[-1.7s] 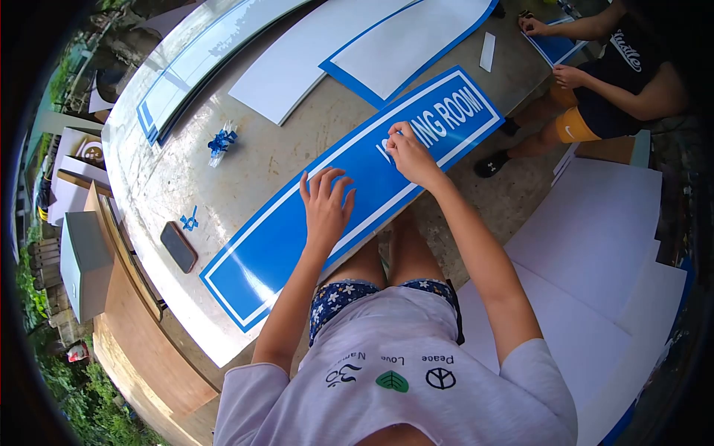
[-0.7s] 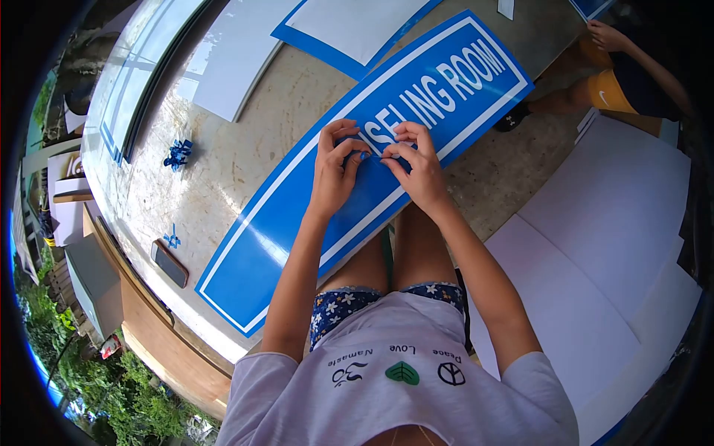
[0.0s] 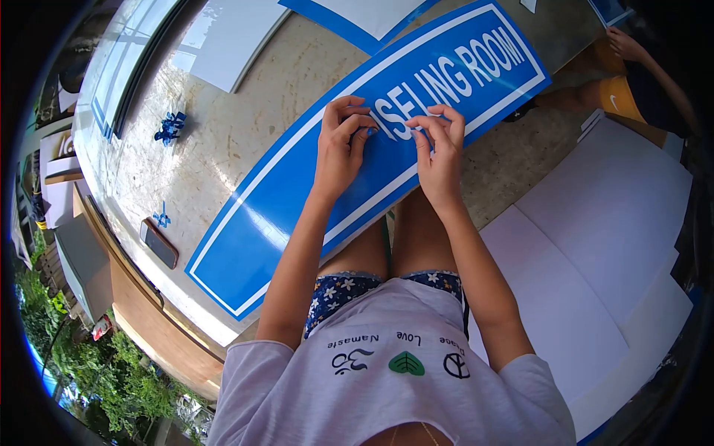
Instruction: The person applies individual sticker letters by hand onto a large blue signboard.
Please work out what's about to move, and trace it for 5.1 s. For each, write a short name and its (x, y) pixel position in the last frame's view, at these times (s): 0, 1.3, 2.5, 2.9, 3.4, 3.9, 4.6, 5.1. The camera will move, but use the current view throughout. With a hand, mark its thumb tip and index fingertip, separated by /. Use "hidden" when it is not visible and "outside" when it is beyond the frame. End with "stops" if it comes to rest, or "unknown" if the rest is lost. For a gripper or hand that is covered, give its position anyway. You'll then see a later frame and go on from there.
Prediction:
small peeled blue vinyl letter piece: (376, 127) (375, 129) (377, 128) (361, 122) (354, 120) (365, 141) (344, 136) (347, 130)
left hand: (367, 130)/(373, 127) (364, 129)/(370, 126) (366, 137)/(373, 124) (363, 127)/(362, 117) (353, 127)/(351, 118) (362, 145)/(361, 141) (347, 138)/(338, 134) (327, 125)/(334, 127)
right hand: (414, 133)/(410, 128) (409, 142)/(409, 138) (385, 123)/(390, 123) (381, 111)/(384, 104) (402, 119)/(399, 116) (379, 121)/(382, 118) (367, 124)/(374, 124) (367, 124)/(374, 121)

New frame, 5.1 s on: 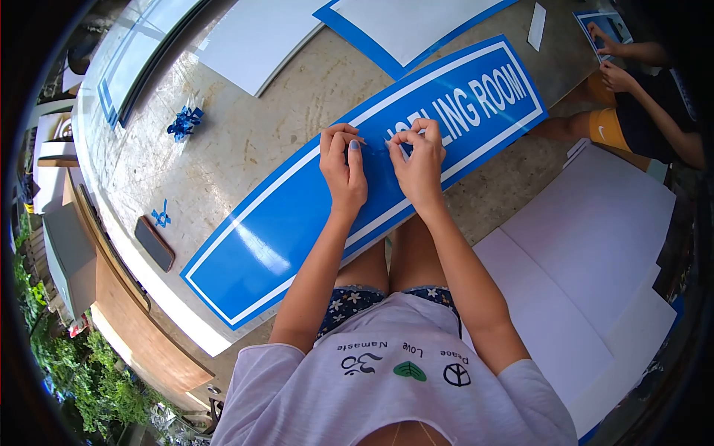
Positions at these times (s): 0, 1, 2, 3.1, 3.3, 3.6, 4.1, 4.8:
small peeled blue vinyl letter piece: (370, 147) (369, 155) (392, 175) (406, 241) (392, 265) (363, 279) (182, 183) hidden
left hand: (356, 141)/(360, 143) (352, 144)/(361, 151) (371, 149)/(373, 157) (398, 250)/(395, 222) (388, 264)/(383, 238) (365, 286)/(358, 263) (201, 188)/(180, 174) (189, 126)/(170, 119)
right hand: (388, 144)/(394, 142) (385, 144)/(391, 143) (412, 190)/(413, 190) (441, 257)/(423, 237) (423, 291)/(408, 261) (399, 312)/(403, 268) (442, 303)/(448, 274) (474, 291)/(477, 274)

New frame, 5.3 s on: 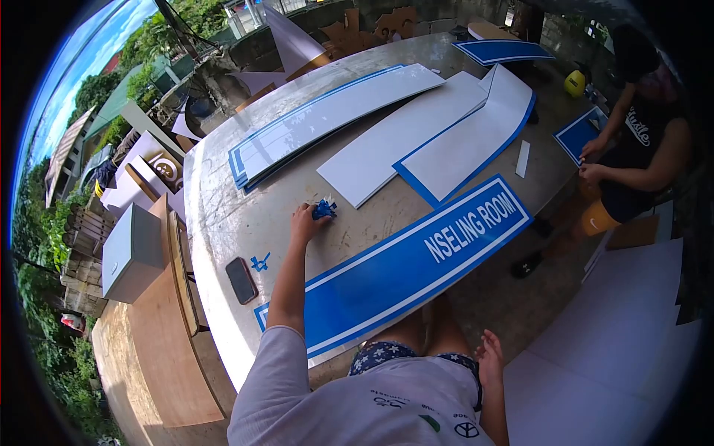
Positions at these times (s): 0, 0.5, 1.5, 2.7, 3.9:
crumpled clump of blue vinyl scraps: (324, 210) (341, 234) (345, 243) (318, 216) (318, 216)
left hand: (327, 218)/(315, 206) (347, 248)/(333, 229) (352, 264)/(341, 236) (328, 246)/(299, 234) (325, 323)/(310, 310)
right hand: (486, 341)/(486, 331) (482, 342)/(481, 333) (480, 354)/(479, 345) (482, 359)/(480, 350) (425, 245)/(425, 238)

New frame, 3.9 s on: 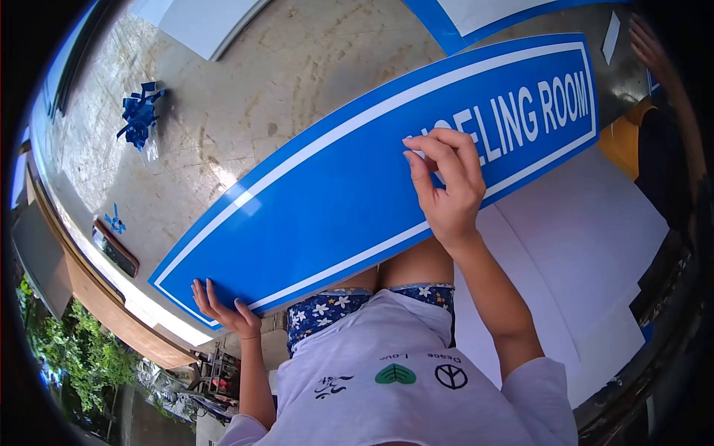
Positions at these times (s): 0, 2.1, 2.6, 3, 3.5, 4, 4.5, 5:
small peeled blue vinyl letter piece: hidden hidden hidden (397, 147) (405, 153) (427, 203) (430, 231) (423, 207)
right hand: (410, 153)/(415, 141) (398, 155)/(402, 141) (399, 152)/(407, 139) (391, 147)/(400, 135) (403, 148)/(412, 144) (438, 213)/(437, 214) (433, 228)/(435, 227) (444, 210)/(448, 202)

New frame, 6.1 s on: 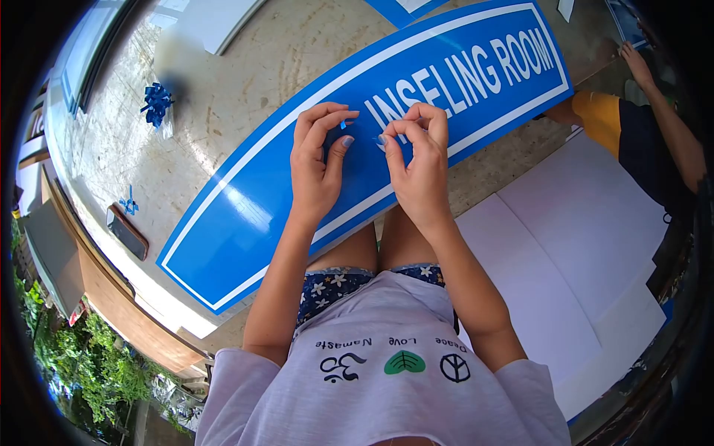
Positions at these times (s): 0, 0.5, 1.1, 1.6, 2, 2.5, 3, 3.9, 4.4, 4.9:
crumpled clump of blue vinyl scraps: (156, 104) (156, 104) (156, 104) (156, 104) (156, 104) (161, 88) (169, 99) (146, 119) (165, 151) (164, 166)
small peeled blue vinyl letter piece: (366, 134) (353, 105) (371, 124) (333, 268) (148, 120) hidden hidden hidden hidden hidden
left hand: (345, 138)/(352, 114) (343, 138)/(311, 87) (336, 141)/(336, 127) (325, 270)/(337, 256) (153, 119)/(147, 118) (165, 103)/(151, 92) (179, 129)/(136, 103) (188, 149)/(146, 127) (174, 164)/(140, 156) (173, 178)/(139, 175)
right hand: (383, 139)/(388, 134) (370, 103)/(377, 101) (403, 133)/(405, 126) (389, 309)/(398, 276) (452, 293)/(457, 270) (473, 290)/(475, 276) (466, 292)/(466, 281) (453, 297)/(451, 287) (447, 300)/(443, 290) (438, 299)/(434, 291)

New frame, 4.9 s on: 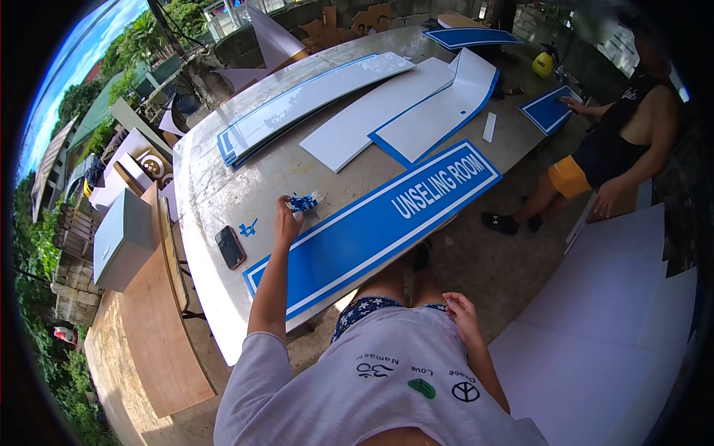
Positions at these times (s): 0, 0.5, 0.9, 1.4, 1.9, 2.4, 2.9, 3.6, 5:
crumpled clump of blue vinyl scraps: (301, 203) (304, 203) (272, 209) (277, 210) (284, 211) (308, 208) (311, 202) (316, 197) (308, 162)
left hand: (301, 212)/(288, 198) (298, 216)/(276, 188) (293, 222)/(268, 193) (276, 204)/(255, 193) (279, 200)/(263, 197) (312, 228)/(297, 207) (323, 219)/(308, 204) (326, 211)/(305, 204) (316, 273)/(299, 259)
right hand: (449, 300)/(445, 295) (446, 305)/(443, 298) (445, 308)/(441, 300) (443, 308)/(438, 300) (444, 306)/(440, 300) (441, 305)/(437, 299) (443, 306)/(438, 299) (444, 306)/(439, 299) (407, 207)/(405, 202)

